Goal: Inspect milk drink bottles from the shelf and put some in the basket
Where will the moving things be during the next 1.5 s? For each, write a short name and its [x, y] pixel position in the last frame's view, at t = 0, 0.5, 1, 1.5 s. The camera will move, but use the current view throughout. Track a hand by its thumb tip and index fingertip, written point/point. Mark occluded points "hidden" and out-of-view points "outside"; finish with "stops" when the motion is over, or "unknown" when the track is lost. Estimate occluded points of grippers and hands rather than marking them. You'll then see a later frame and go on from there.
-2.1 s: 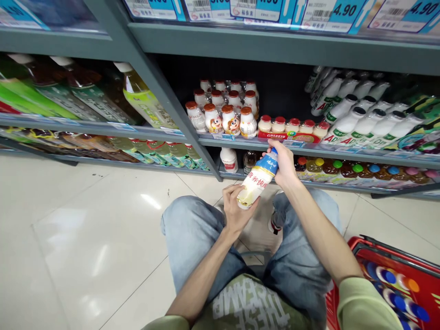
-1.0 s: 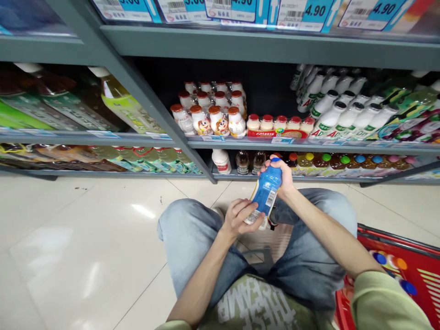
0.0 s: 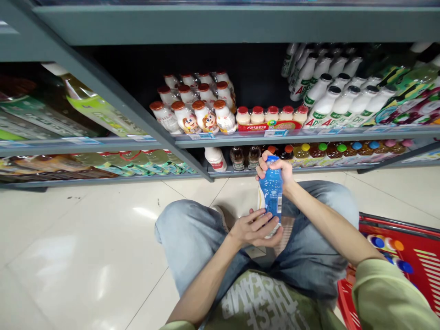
blue and white milk drink bottle: [271, 194] [269, 194] [259, 188] [229, 178]
left hand: [274, 227]/[280, 234] [274, 227]/[279, 232] [260, 212]/[261, 217] [235, 196]/[213, 191]
right hand: [271, 167]/[268, 159] [268, 166]/[264, 158] [261, 152]/[256, 151] [239, 142]/[239, 136]

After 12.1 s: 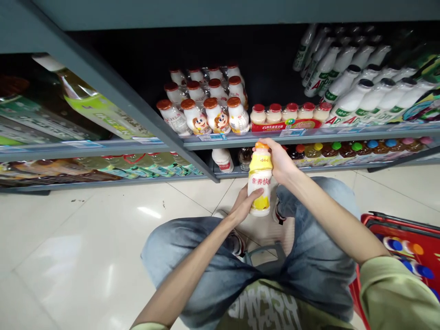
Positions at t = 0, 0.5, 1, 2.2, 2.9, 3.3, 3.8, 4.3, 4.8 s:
left hand: [264, 188]/[264, 186] [263, 188]/[264, 184] [262, 188]/[263, 186] [268, 206]/[268, 193] [276, 206]/[264, 183] [269, 190]/[261, 183] [265, 192]/[261, 188] [248, 187]/[275, 191] [250, 188]/[271, 193]

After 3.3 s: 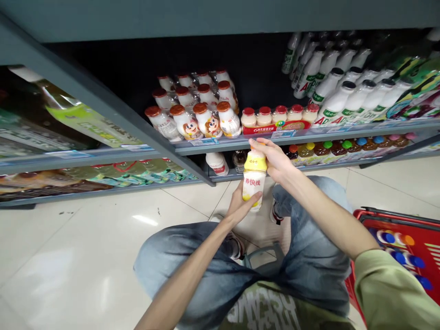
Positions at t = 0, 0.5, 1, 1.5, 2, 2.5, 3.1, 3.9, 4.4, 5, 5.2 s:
yellow and white milk drink bottle: [254, 178] [254, 182] [250, 183] [252, 184] [252, 183] [252, 184] [255, 185] [261, 184] [262, 185] [266, 188] [266, 190]
left hand: [263, 192]/[255, 185] [259, 194]/[256, 190] [242, 191]/[269, 192] [244, 191]/[265, 195] [244, 191]/[266, 195] [245, 191]/[268, 193] [251, 194]/[268, 199] [267, 201]/[263, 193] [266, 201]/[262, 193] [272, 213]/[269, 194] [278, 209]/[276, 200]
right hand: [248, 141]/[257, 140] [251, 145]/[253, 144] [249, 148]/[250, 138] [252, 150]/[251, 140] [256, 143]/[255, 139] [257, 144]/[256, 139] [257, 144]/[256, 139] [258, 142]/[259, 140] [258, 143]/[260, 142] [259, 146]/[261, 147] [257, 142]/[259, 145]

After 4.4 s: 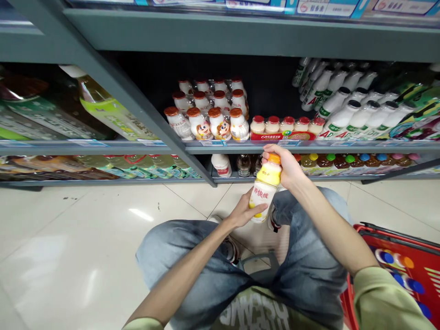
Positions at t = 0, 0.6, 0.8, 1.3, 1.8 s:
yellow and white milk drink bottle: [265, 189] [268, 193] [269, 194] [275, 180] [271, 175]
left hand: [268, 206]/[264, 197] [272, 217]/[271, 199] [279, 213]/[277, 205] [283, 196]/[271, 184] [278, 183]/[267, 174]
right hand: [265, 150]/[267, 148] [266, 152]/[268, 153] [265, 148]/[267, 151] [270, 144]/[273, 145] [267, 136]/[274, 130]

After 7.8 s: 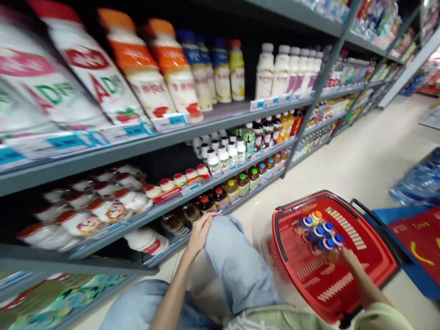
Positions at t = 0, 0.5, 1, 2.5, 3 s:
yellow and white milk drink bottle: [330, 258] [312, 243] [287, 224] [148, 239] [164, 237]
left hand: [212, 216]/[219, 216] [206, 219]/[216, 218] [206, 224]/[215, 221] [123, 256]/[136, 252] [149, 239]/[178, 233]

